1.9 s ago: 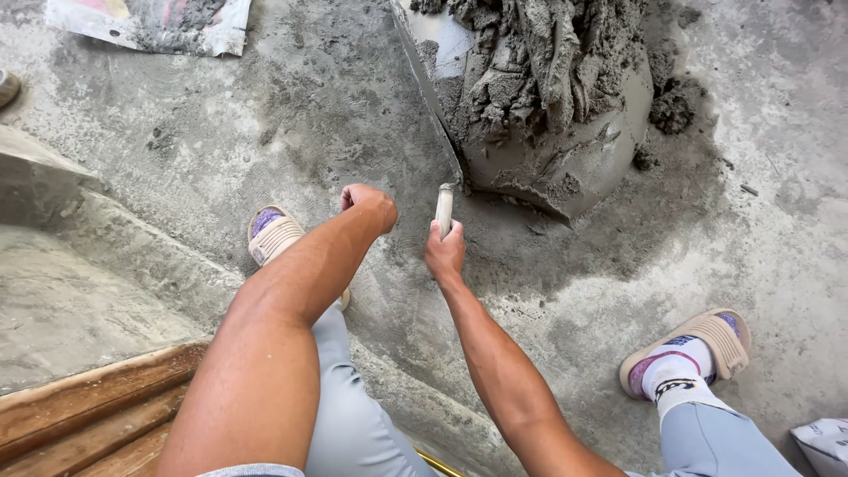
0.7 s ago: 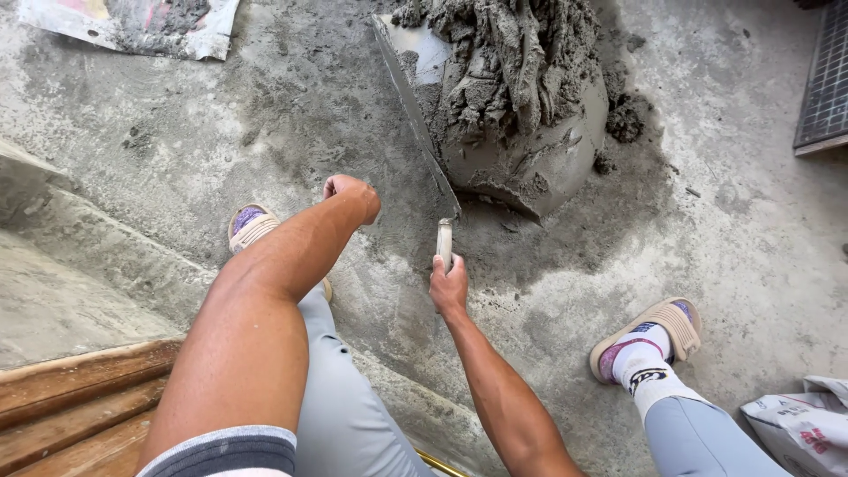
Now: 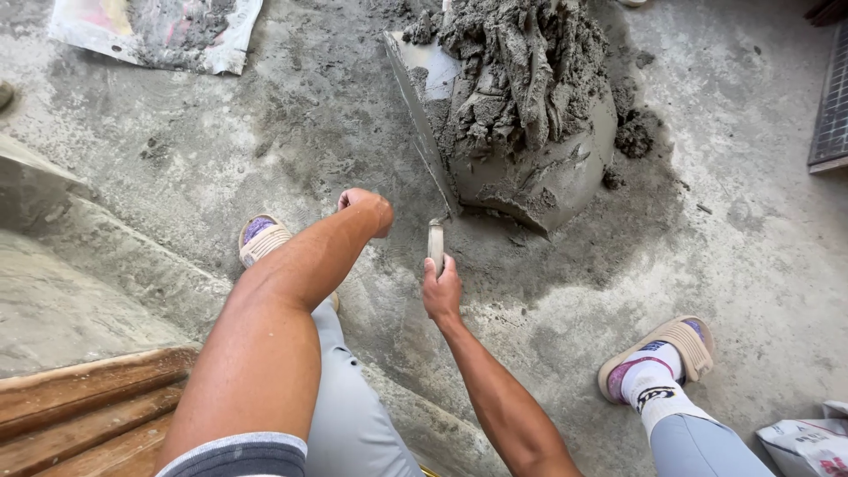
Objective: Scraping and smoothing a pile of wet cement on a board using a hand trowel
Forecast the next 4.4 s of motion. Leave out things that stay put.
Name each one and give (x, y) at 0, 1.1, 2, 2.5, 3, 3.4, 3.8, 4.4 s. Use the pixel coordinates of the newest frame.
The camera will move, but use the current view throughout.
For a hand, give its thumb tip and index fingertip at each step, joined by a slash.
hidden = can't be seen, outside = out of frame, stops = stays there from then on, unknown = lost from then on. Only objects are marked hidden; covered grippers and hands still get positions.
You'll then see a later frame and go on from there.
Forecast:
cement-covered hand trowel with pale handle: (439, 223) (432, 201) (439, 196) (430, 185) (446, 180) (445, 235) (487, 239) (509, 227)
right hand: (426, 262)/(437, 256) (415, 242)/(426, 234) (416, 237)/(433, 228) (416, 218)/(428, 217) (414, 223)/(436, 214) (431, 250)/(430, 257) (474, 255)/(493, 263) (505, 247)/(521, 251)

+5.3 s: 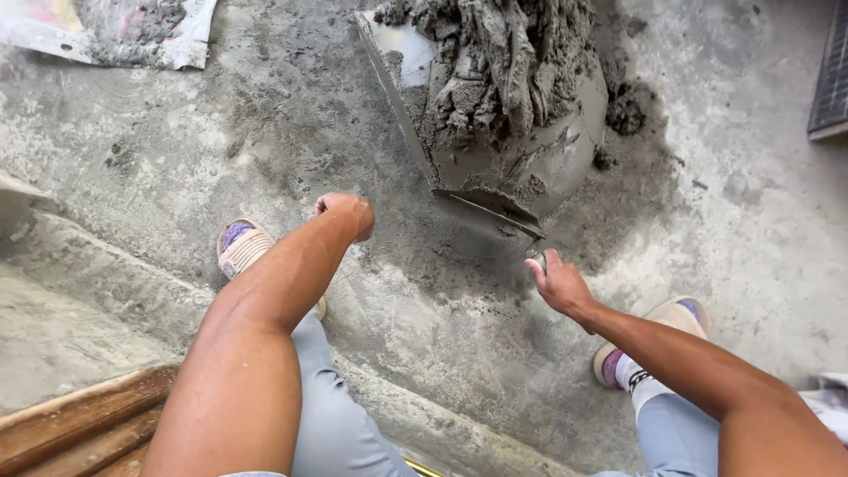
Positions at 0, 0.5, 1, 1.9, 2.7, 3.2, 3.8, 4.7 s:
cement-covered hand trowel with pale handle: (533, 238) (528, 229) (535, 222) (547, 226) (529, 221) (530, 227) (495, 218) (514, 224)
left hand: (346, 233)/(343, 229) (358, 234)/(354, 228) (356, 232)/(350, 224) (356, 229)/(353, 220) stops
right hand: (525, 264)/(541, 267) (519, 256)/(534, 258) (529, 245)/(543, 245) (546, 250)/(559, 252) (522, 246)/(537, 247) (520, 250)/(533, 243) (491, 243)/(506, 241) (507, 250)/(524, 247)

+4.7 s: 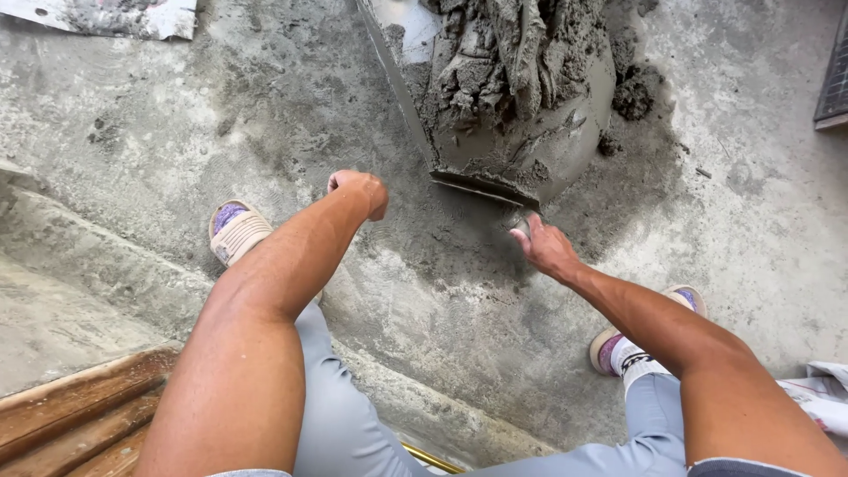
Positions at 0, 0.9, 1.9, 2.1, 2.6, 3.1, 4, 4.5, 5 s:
cement-covered hand trowel with pale handle: (518, 208) (536, 210) (548, 217) (551, 219) (563, 229) (564, 226) (568, 220) (571, 229) (570, 219)
right hand: (510, 235)/(527, 232) (530, 235)/(544, 233) (546, 242)/(561, 242) (548, 242)/(562, 242) (564, 254)/(575, 249) (561, 250)/(574, 249) (565, 243)/(579, 243) (572, 251)/(587, 250) (572, 243)/(587, 244)

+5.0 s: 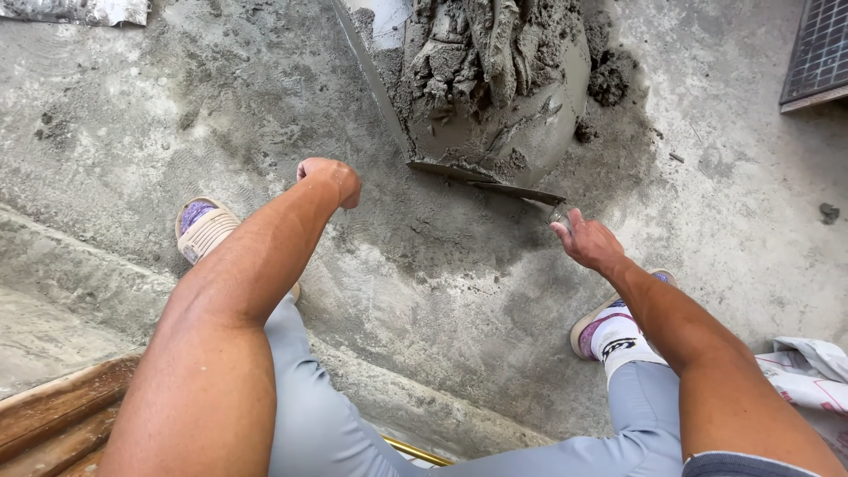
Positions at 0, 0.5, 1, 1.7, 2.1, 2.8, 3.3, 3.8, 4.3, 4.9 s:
cement-covered hand trowel with pale handle: (553, 204) (534, 195) (516, 189) (537, 213) (525, 200) (510, 194) (526, 196) (483, 191) (497, 188) (506, 197)
right hand: (555, 228)/(570, 228) (538, 221)/(553, 221) (520, 213)/(534, 214) (535, 235)/(550, 236) (522, 223)/(538, 222) (508, 218)/(524, 219) (517, 219)/(532, 219) (484, 220)/(498, 218) (496, 214)/(508, 212) (505, 225)/(518, 221)

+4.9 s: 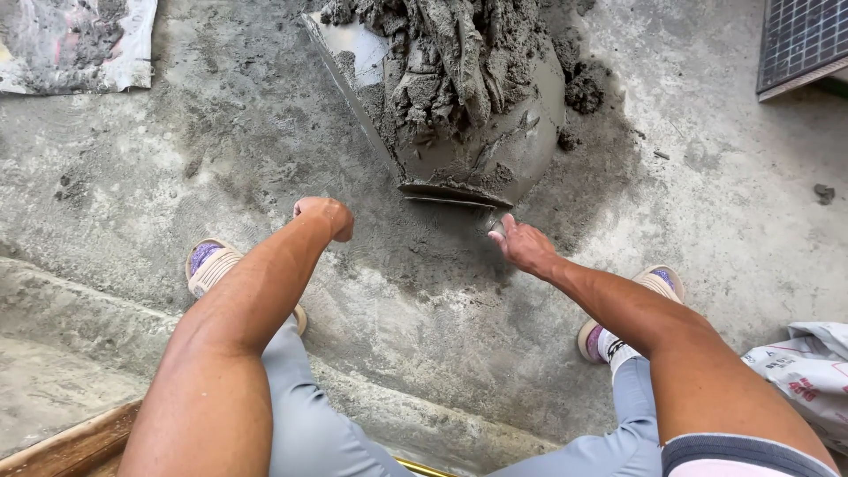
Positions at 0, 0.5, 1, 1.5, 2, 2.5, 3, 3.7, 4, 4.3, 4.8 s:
cement-covered hand trowel with pale handle: (493, 209) (494, 209) (500, 243) (506, 222) (468, 264) (475, 250) (462, 242) (472, 212) (489, 215) (501, 220) (530, 223)
right hand: (495, 237)/(508, 232) (494, 235)/(508, 232) (509, 267)/(519, 260) (505, 251)/(515, 245) (483, 284)/(493, 277) (487, 271)/(497, 264) (474, 269)/(485, 262) (477, 243)/(490, 241) (492, 243)/(505, 242) (506, 244)/(519, 243) (536, 247)/(547, 245)

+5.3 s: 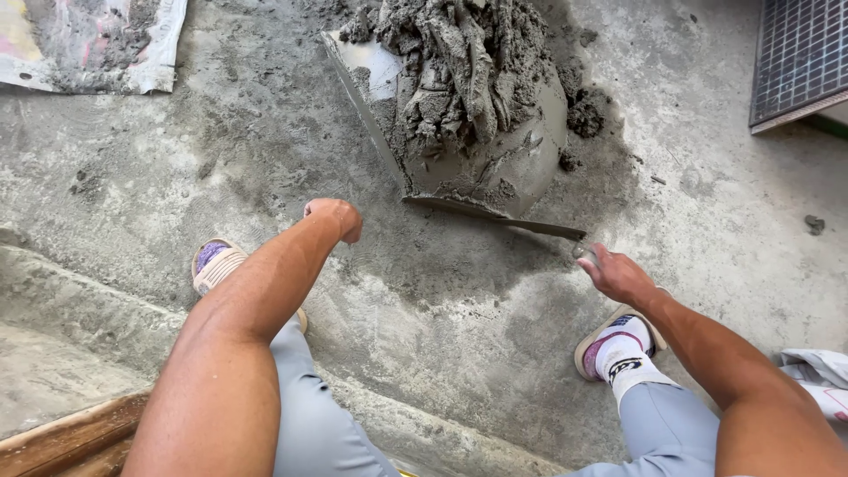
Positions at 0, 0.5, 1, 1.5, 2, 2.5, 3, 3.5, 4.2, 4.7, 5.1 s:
cement-covered hand trowel with pale handle: (575, 240) (483, 241) (473, 219) (495, 226) (507, 225) (524, 235) (527, 224) (561, 187) (380, 159) (408, 206) (416, 201)
left hand: (339, 229)/(337, 224) (346, 232)/(344, 222) (355, 234)/(354, 226) (348, 238)/(349, 229) (352, 234)/(349, 227) (349, 236)/(348, 230) (349, 239)/(349, 235) (487, 290)/(468, 227) (403, 181)/(390, 176) (416, 232)/(411, 232) (423, 225)/(418, 225)
right hand: (580, 263)/(590, 260) (485, 268)/(494, 260) (474, 245)/(484, 238) (496, 253)/(506, 243) (511, 248)/(523, 242) (528, 260)/(539, 258) (537, 250)/(546, 243) (546, 207)/(548, 198) (606, 293)/(653, 204) (565, 265)/(595, 184) (559, 259)/(584, 185)

